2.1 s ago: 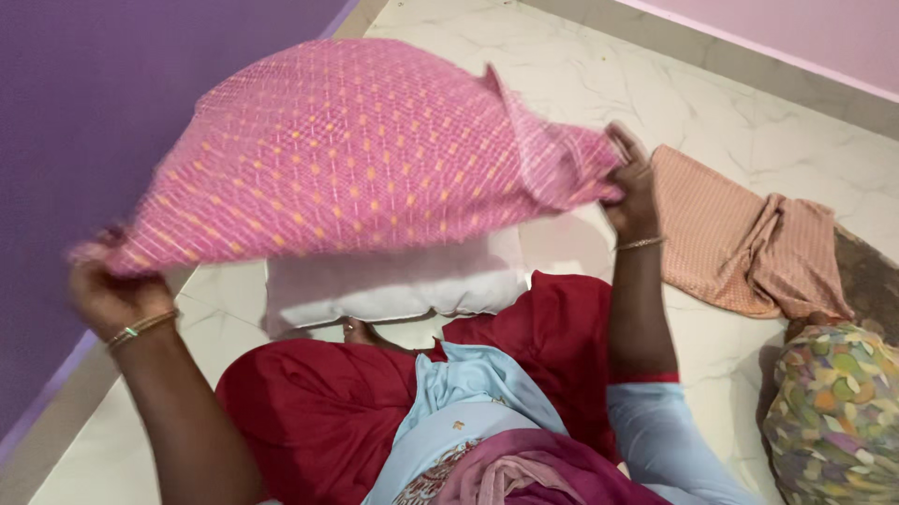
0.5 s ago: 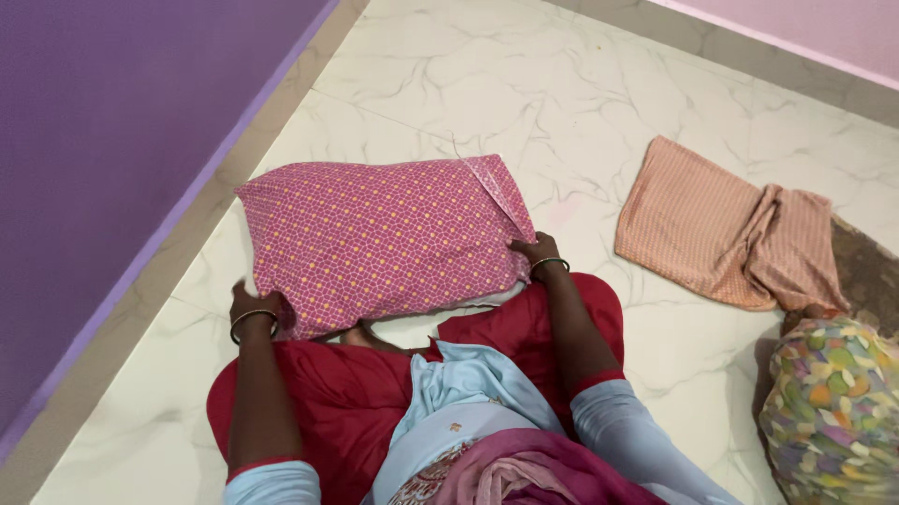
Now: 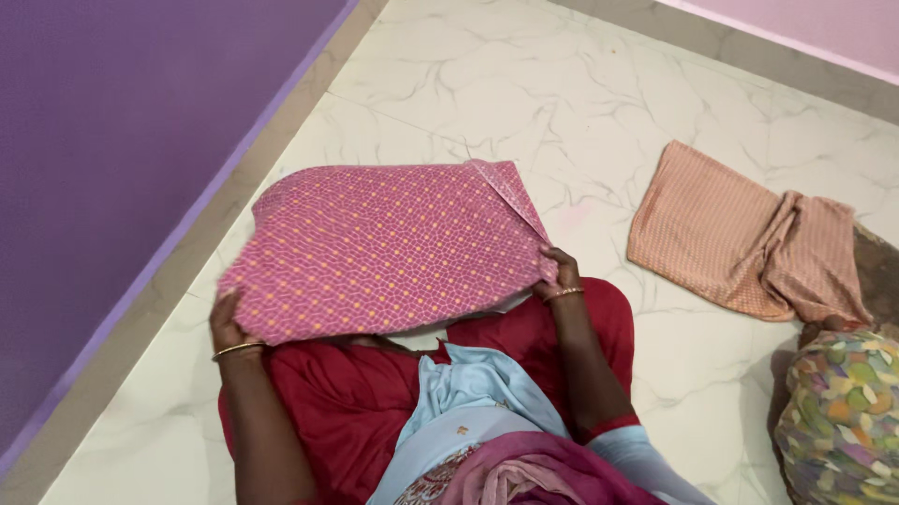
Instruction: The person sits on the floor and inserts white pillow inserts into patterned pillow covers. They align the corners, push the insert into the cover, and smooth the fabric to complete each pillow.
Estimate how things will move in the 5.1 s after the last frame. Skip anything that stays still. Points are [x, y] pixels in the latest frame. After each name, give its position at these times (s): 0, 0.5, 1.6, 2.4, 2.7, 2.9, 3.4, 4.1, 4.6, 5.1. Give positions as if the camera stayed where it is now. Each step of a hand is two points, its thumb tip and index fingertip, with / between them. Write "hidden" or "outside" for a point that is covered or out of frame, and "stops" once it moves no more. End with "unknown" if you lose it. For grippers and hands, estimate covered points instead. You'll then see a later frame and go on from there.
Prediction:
pink patterned pillow cover: [391, 250] [375, 190] [363, 247] [349, 258] [347, 256] [346, 256] [339, 237] [332, 189] [369, 145] [369, 145]
white pillow insert: [499, 300] [499, 300] [499, 300] [461, 246] [460, 242] [460, 239] [457, 229] [434, 219] [404, 230] [400, 238]
left hand: [241, 292]/[241, 275] [175, 135]/[204, 135] [257, 297]/[251, 276] [316, 303]/[295, 276] [324, 312]/[294, 265] [334, 315]/[307, 267] [416, 301]/[380, 240] [371, 269]/[363, 207] [397, 324]/[374, 256] [377, 312]/[381, 258]
right hand: [541, 253]/[537, 242] [568, 165]/[565, 153] [445, 241]/[449, 199] [472, 279]/[503, 244] [473, 278]/[504, 243] [473, 275]/[503, 241] [413, 268]/[427, 232] [436, 267]/[484, 234] [397, 279]/[393, 253] [447, 257]/[478, 232]

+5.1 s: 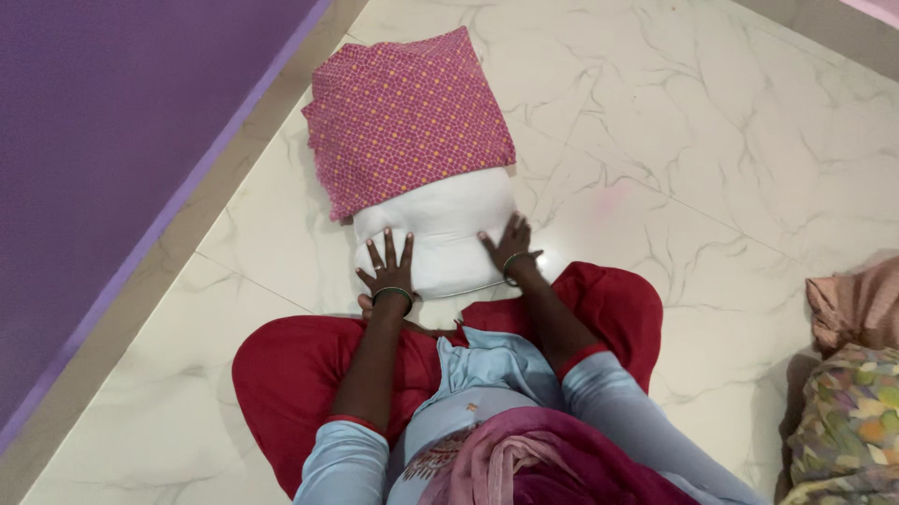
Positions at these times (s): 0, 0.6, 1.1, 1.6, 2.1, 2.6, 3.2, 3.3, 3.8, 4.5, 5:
pink patterned pillow cover: [407, 119] [407, 119] [407, 119] [472, 162] [467, 161] [412, 180] [411, 183] [413, 182] [396, 142] [415, 156] [415, 156]
white pillow insert: [433, 217] [412, 215] [383, 202] [373, 205] [367, 199] [480, 159] [452, 176] [453, 177] [449, 214] [423, 238] [432, 241]
left hand: [403, 290]/[410, 235] [391, 254]/[395, 214] [397, 285]/[408, 233] [428, 220]/[402, 191] [409, 186]/[387, 148] [380, 243]/[336, 203] [417, 282]/[401, 219] [413, 279]/[400, 217] [426, 259]/[405, 216] [427, 318]/[422, 245] [420, 295]/[416, 251]
right hand: [478, 239]/[512, 215] [442, 302]/[464, 264] [486, 262]/[475, 249] [517, 245]/[532, 222] [523, 247]/[539, 218] [510, 233]/[527, 200] [521, 206]/[538, 175] [524, 216]/[540, 186] [439, 309]/[451, 294] [469, 269]/[493, 217] [514, 265]/[523, 245]

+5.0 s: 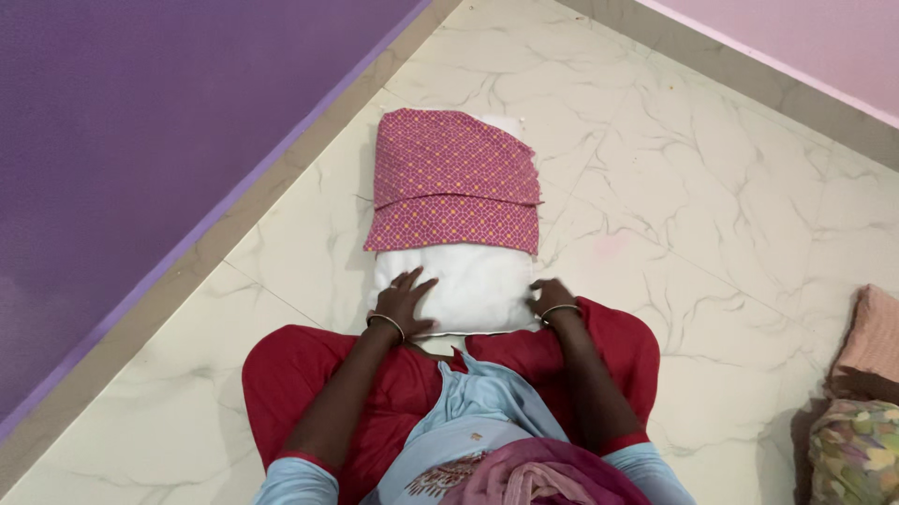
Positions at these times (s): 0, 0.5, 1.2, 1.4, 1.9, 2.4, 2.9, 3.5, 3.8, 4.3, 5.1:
pink patterned pillow cover: [454, 182] [456, 184] [458, 175] [458, 181] [455, 186] [457, 149] [453, 164] [463, 208] [463, 208] [463, 208] [482, 232]
white pillow insert: [455, 260] [458, 255] [458, 255] [458, 255] [458, 255] [458, 255] [458, 255] [458, 270] [464, 274] [405, 232] [401, 216]
left hand: [431, 317]/[430, 274] [392, 234]/[399, 213] [395, 260]/[393, 232] [402, 266]/[396, 234] [409, 258]/[374, 225] [377, 144]/[366, 127] [395, 215]/[373, 190] [439, 311]/[413, 264] [444, 329]/[423, 267] [426, 315]/[413, 261] [410, 275]/[391, 244]
right hand: [523, 295]/[532, 276] [538, 235]/[532, 209] [530, 261]/[533, 238] [528, 254]/[539, 234] [538, 235]/[537, 227] [562, 129]/[561, 131] [564, 204]/[568, 191] [456, 306]/[469, 262] [487, 291]/[522, 251] [436, 352]/[431, 335] [521, 303]/[524, 299]

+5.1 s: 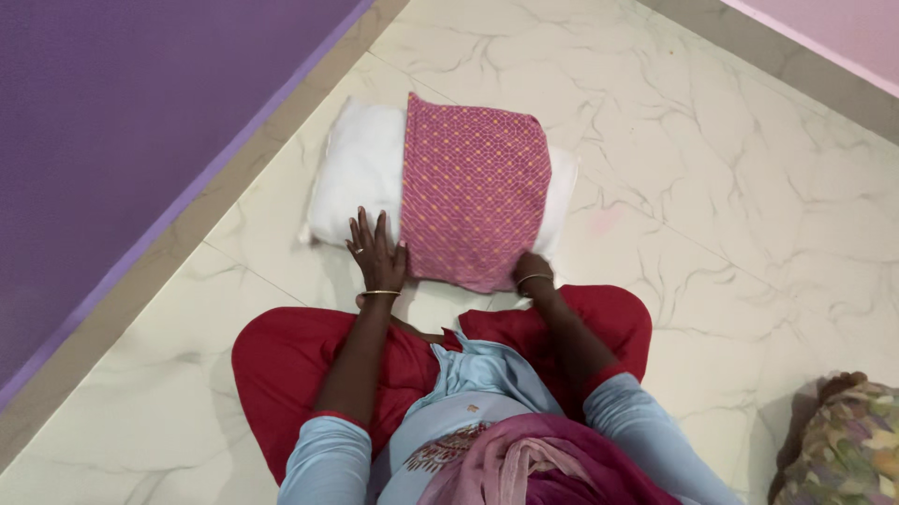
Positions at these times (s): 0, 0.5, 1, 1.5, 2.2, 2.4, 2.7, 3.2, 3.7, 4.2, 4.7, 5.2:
pink patterned pillow cover: [472, 192] [443, 193] [436, 193] [437, 190] [410, 198] [407, 196] [411, 193] [411, 198] [534, 162] [715, 249] [740, 262] [760, 264]
white pillow insert: [393, 182] [439, 191] [432, 189] [432, 189] [432, 189] [432, 189] [431, 185] [425, 194] [522, 151] [685, 252] [702, 274] outside
blue and white patterned pillow cover: hidden hidden hidden hidden hidden outside outside outside outside outside outside [59, 486]
left hand: [404, 245]/[383, 213] [449, 296]/[443, 241] [441, 297]/[437, 244] [439, 296]/[435, 244] [404, 260]/[359, 222] [393, 252]/[354, 221] [414, 255]/[366, 223] [398, 280]/[366, 238] outside [233, 407]/[139, 388] [193, 314]/[114, 286] [216, 481]/[150, 427]
right hand: [517, 274]/[521, 270] [455, 309]/[452, 296] [535, 226]/[533, 222] [570, 213]/[567, 207] [527, 216]/[533, 210] [528, 217]/[533, 204] [506, 227]/[528, 196] [457, 261]/[424, 234] [528, 231]/[519, 171] [642, 287]/[674, 237] [640, 294]/[688, 246] [575, 245]/[605, 214]

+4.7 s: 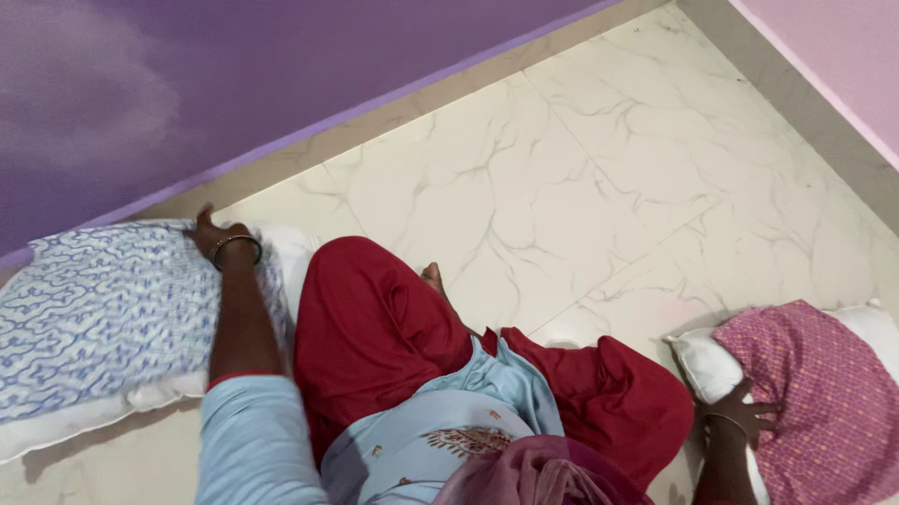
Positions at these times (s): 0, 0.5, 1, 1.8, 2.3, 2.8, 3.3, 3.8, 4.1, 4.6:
pink patterned pillow cover: [822, 400] [843, 412] [843, 412] hidden hidden hidden hidden hidden hidden hidden
white pillow insert: [780, 393] outside stops
blue and white patterned pillow cover: [119, 316] [136, 304] [233, 236] [328, 175] [535, 200] [590, 242] [594, 241] [586, 242] [577, 237] [564, 241]
white pillow insert: [148, 372] [158, 373] [202, 309] [326, 186] [527, 201] [586, 240] [660, 238] stops
left hand: [288, 220]/[242, 168] [237, 370]/[214, 295] [330, 256]/[329, 221] [299, 275]/[260, 246] [428, 243]/[432, 205] [456, 272]/[463, 243] [502, 299]/[523, 260] [470, 234]/[482, 226] [472, 246]/[484, 230] [493, 263]/[491, 240]
right hand: [687, 393]/[757, 368] [644, 316]/[685, 301] [546, 309]/[565, 287] [407, 248]/[397, 193] [549, 280]/[569, 238] [629, 299]/[638, 290] [645, 303]/[672, 304] [604, 327]/[607, 327] [658, 284]/[657, 287] [637, 256]/[649, 259]

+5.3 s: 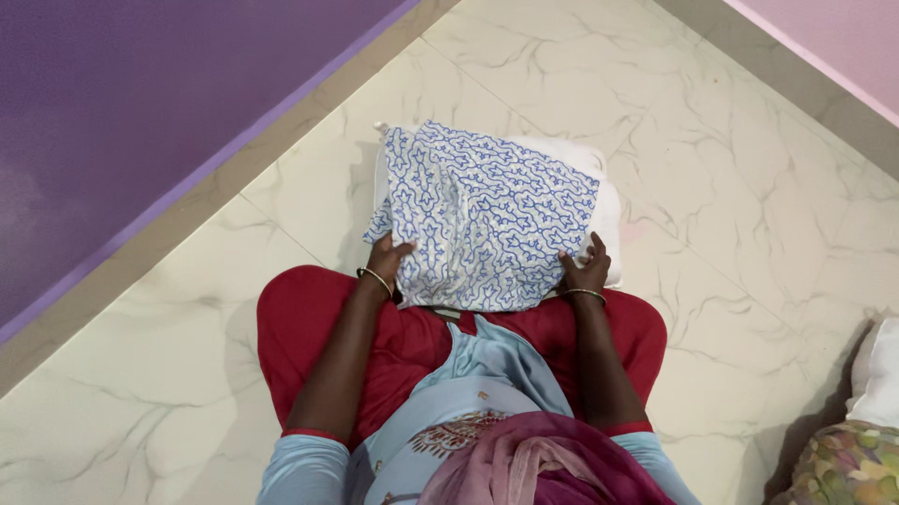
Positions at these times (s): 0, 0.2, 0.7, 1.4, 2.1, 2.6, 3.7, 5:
blue and white patterned pillow cover: [485, 215] [480, 211] [377, 135] [442, 193] [447, 208] [455, 197] [439, 43] [420, 160]
white pillow insert: [541, 196] [541, 196] [541, 196] [541, 199] [568, 259] [547, 263] [547, 263] [612, 324]
left hand: [416, 244]/[418, 234] [425, 249]/[430, 242] [322, 207]/[342, 176] [393, 210]/[364, 191] [385, 208]/[373, 186] [416, 260]/[377, 213] [351, 99]/[308, 45] [444, 301]/[465, 263]
right hand: [560, 253]/[596, 232] [549, 255]/[560, 223] [575, 75]/[574, 37] [550, 263]/[590, 201] [599, 282]/[593, 239] [490, 269]/[484, 246] outside [641, 266]/[642, 257]

